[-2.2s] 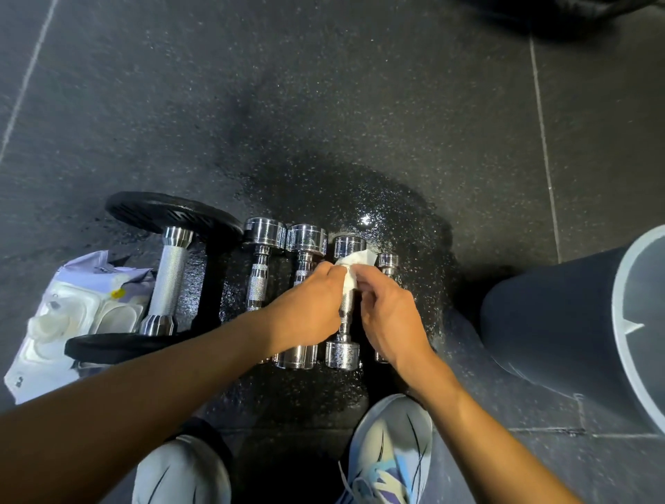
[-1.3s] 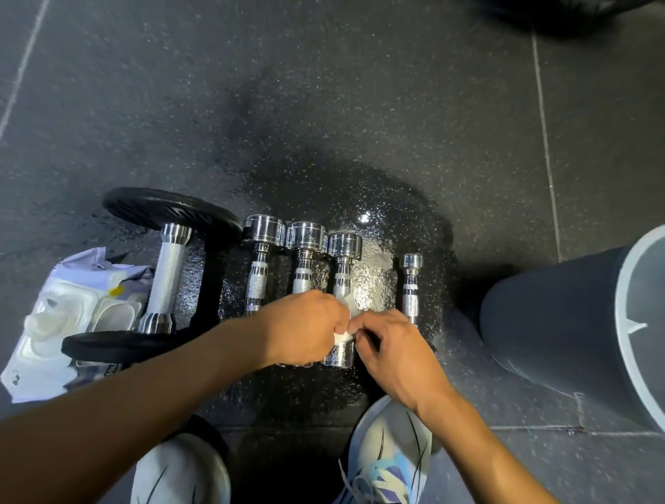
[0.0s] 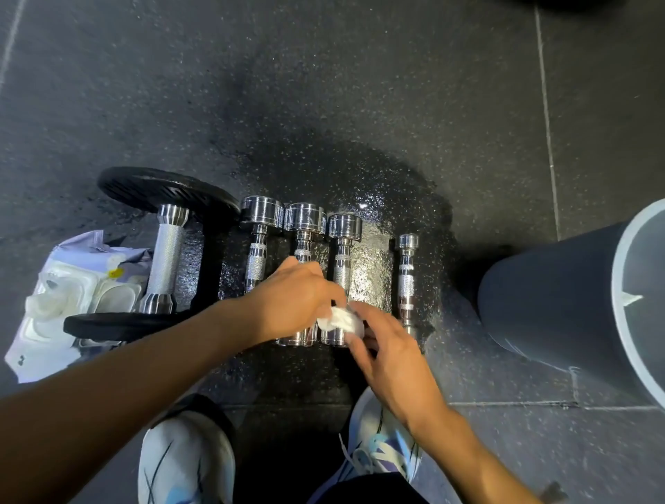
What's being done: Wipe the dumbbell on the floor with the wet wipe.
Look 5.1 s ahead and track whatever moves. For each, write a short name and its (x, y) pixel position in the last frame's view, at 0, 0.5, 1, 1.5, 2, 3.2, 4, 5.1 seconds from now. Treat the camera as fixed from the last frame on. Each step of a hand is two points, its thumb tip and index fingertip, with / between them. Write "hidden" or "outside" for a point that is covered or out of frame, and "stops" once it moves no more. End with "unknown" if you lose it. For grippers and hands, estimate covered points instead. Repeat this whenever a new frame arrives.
white wet wipe: (342, 322) (342, 334) (345, 326) (343, 319) (343, 323) (336, 247) (349, 249) (348, 296)
left hand: (331, 310)/(347, 305) (317, 332)/(321, 335) (330, 352)/(322, 359) (340, 347)/(344, 326) (339, 360)/(349, 342) (342, 280)/(352, 254) (351, 262)/(348, 243) (356, 320)/(361, 304)
right hand: (350, 335)/(348, 304) (358, 343)/(346, 328) (356, 346)/(355, 338) (350, 334)/(355, 329) (351, 342)/(354, 340) (345, 251)/(346, 254) (352, 248)/(357, 252) (356, 320)/(363, 320)

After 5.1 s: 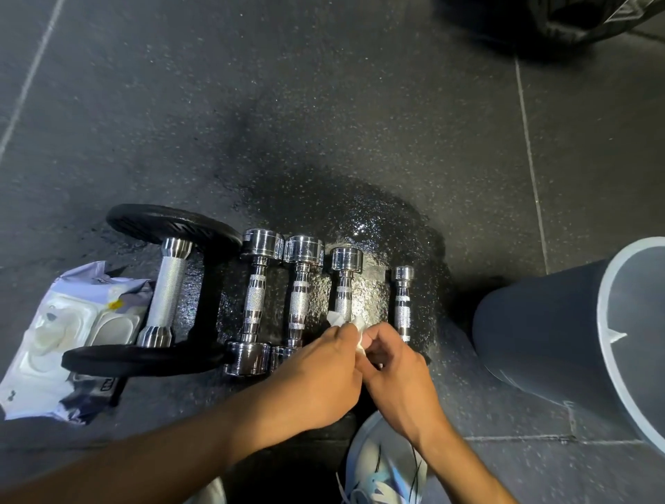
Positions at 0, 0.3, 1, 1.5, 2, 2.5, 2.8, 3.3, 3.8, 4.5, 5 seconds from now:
white wet wipe: (346, 328) (356, 324) (336, 258) (315, 239) (346, 255) (340, 282) (336, 272) (337, 328) (343, 319) (326, 338) (336, 284)
left hand: (355, 354)/(359, 337) (364, 355)/(374, 327) (330, 340)/(353, 326) (327, 341)/(358, 314) (325, 342)/(360, 308) (324, 340)/(359, 308) (322, 344)/(351, 324) (315, 323)/(335, 312) (315, 305)/(338, 299) (308, 323)/(343, 307) (309, 300)/(333, 273)
right hand: (354, 353)/(361, 353) (365, 336)/(366, 319) (347, 278)/(335, 269) (327, 250)/(315, 239) (362, 255)/(348, 240) (355, 300)/(345, 287) (359, 296)/(344, 278) (349, 336)/(330, 323) (363, 317)/(344, 298) (339, 359)/(323, 340) (347, 291)/(338, 288)

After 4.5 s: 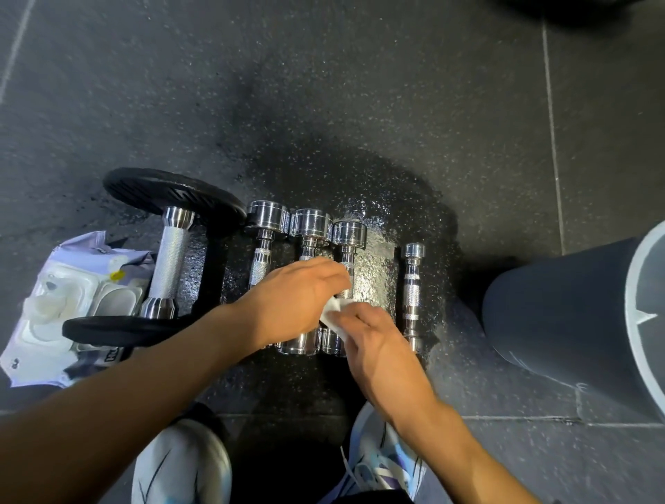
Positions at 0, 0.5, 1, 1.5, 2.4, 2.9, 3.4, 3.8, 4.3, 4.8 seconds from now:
white wet wipe: (332, 315) (344, 260) (345, 313) (352, 285) (347, 268) (349, 263) (346, 278) (347, 312) (352, 312) (353, 309)
left hand: (314, 299)/(351, 284) (316, 275)/(342, 248) (329, 310)/(343, 306) (337, 290)/(343, 248) (344, 296)/(348, 245) (348, 295)/(362, 257) (352, 310)/(355, 274) (323, 314)/(332, 314) (333, 322)/(347, 300) (337, 320)/(348, 297)
right hand: (346, 336)/(329, 316) (355, 267)/(346, 264) (351, 316)/(342, 305) (357, 281)/(364, 285) (354, 277)/(352, 266) (360, 265)/(352, 256) (355, 288)/(351, 278) (357, 321)/(355, 321) stops

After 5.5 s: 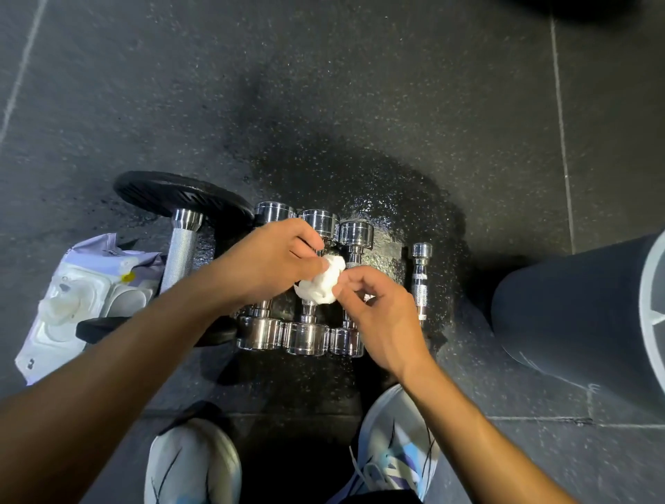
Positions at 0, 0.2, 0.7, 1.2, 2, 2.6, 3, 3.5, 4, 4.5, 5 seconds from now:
white wet wipe: (321, 281) (308, 295) (317, 303) (322, 276) (366, 255) (365, 280) (363, 270) (356, 304) (355, 259) (356, 260) (355, 277)
left hand: (329, 263)/(326, 249) (317, 277)/(314, 267) (308, 308)/(307, 280) (314, 272)/(315, 263) (338, 259)/(363, 246) (338, 282)/(360, 264) (309, 287)/(338, 271) (338, 300)/(347, 302) (296, 268)/(290, 280) (304, 280)/(300, 291) (302, 279)/(296, 286)
right hand: (338, 289)/(336, 286) (325, 298)/(324, 302) (324, 305)/(323, 307) (330, 285)/(328, 288) (374, 268)/(368, 263) (368, 282)/(365, 277) (371, 271)/(368, 274) (358, 306)/(365, 306) (355, 254)/(363, 265) (351, 262)/(358, 271) (339, 289)/(354, 290)

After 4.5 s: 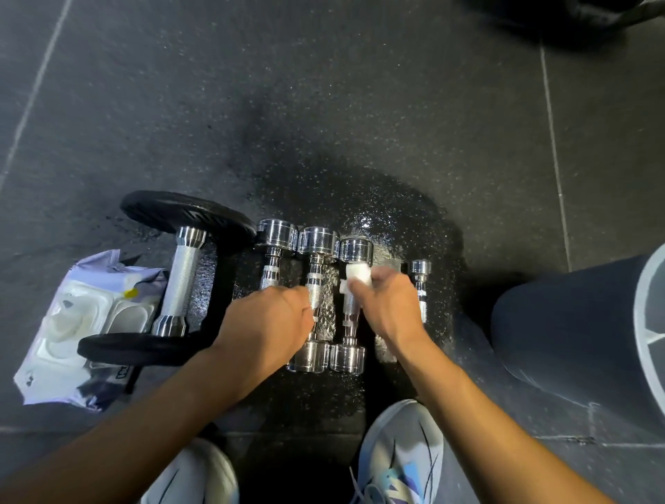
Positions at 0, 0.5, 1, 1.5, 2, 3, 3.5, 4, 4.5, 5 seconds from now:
white wet wipe: (356, 276) (356, 293) (355, 284) (352, 275) (350, 300) (305, 295) (304, 286) (305, 275) (303, 294) (300, 313)
left hand: (305, 296)/(301, 308) (303, 296)/(296, 303) (302, 295)/(298, 303) (304, 299)/(298, 303) (306, 301)/(299, 308) (266, 276)/(261, 279) (259, 277)/(259, 282) (259, 276)/(260, 283) (257, 286)/(262, 280) (242, 335)/(244, 320)
right hand: (351, 278)/(358, 287) (339, 305)/(354, 307) (342, 289)/(357, 296) (364, 300)/(359, 255) (351, 312)/(363, 304) (323, 313)/(306, 290) (329, 299)/(309, 283) (325, 284)/(310, 272) (327, 307)/(307, 291) (320, 307)/(309, 300)

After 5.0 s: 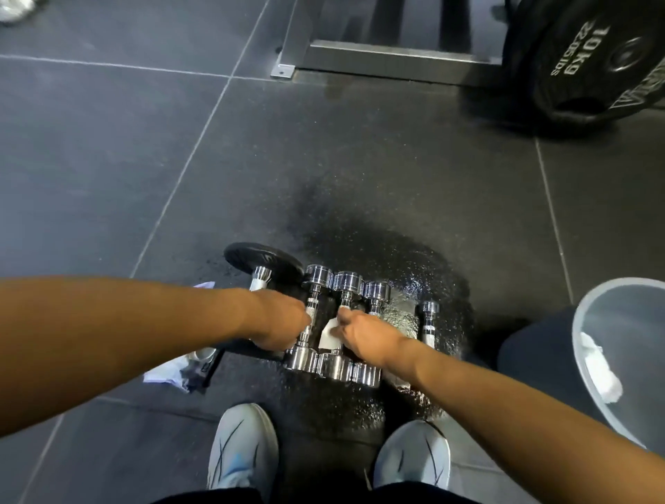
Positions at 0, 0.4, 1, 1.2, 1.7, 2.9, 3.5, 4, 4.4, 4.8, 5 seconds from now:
white wet wipe: (331, 334) (327, 348) (338, 331) (334, 311) (338, 311) (340, 309) (334, 332) (342, 325) (349, 322) (344, 333) (343, 309)
left hand: (290, 336)/(292, 329) (294, 340)/(301, 329) (304, 323)/(311, 317) (311, 324)/(310, 313) (306, 322)/(312, 318) (303, 315)/(308, 316) (303, 312)/(301, 318) stops
right hand: (346, 329)/(339, 325) (329, 355)/(321, 343) (349, 358)/(326, 343) (349, 326)/(329, 307) (335, 325)/(332, 320) (363, 323)/(333, 308) (345, 347)/(325, 337) (349, 329)/(345, 322) (349, 335)/(347, 327) (346, 341)/(343, 333) (347, 308)/(346, 307)

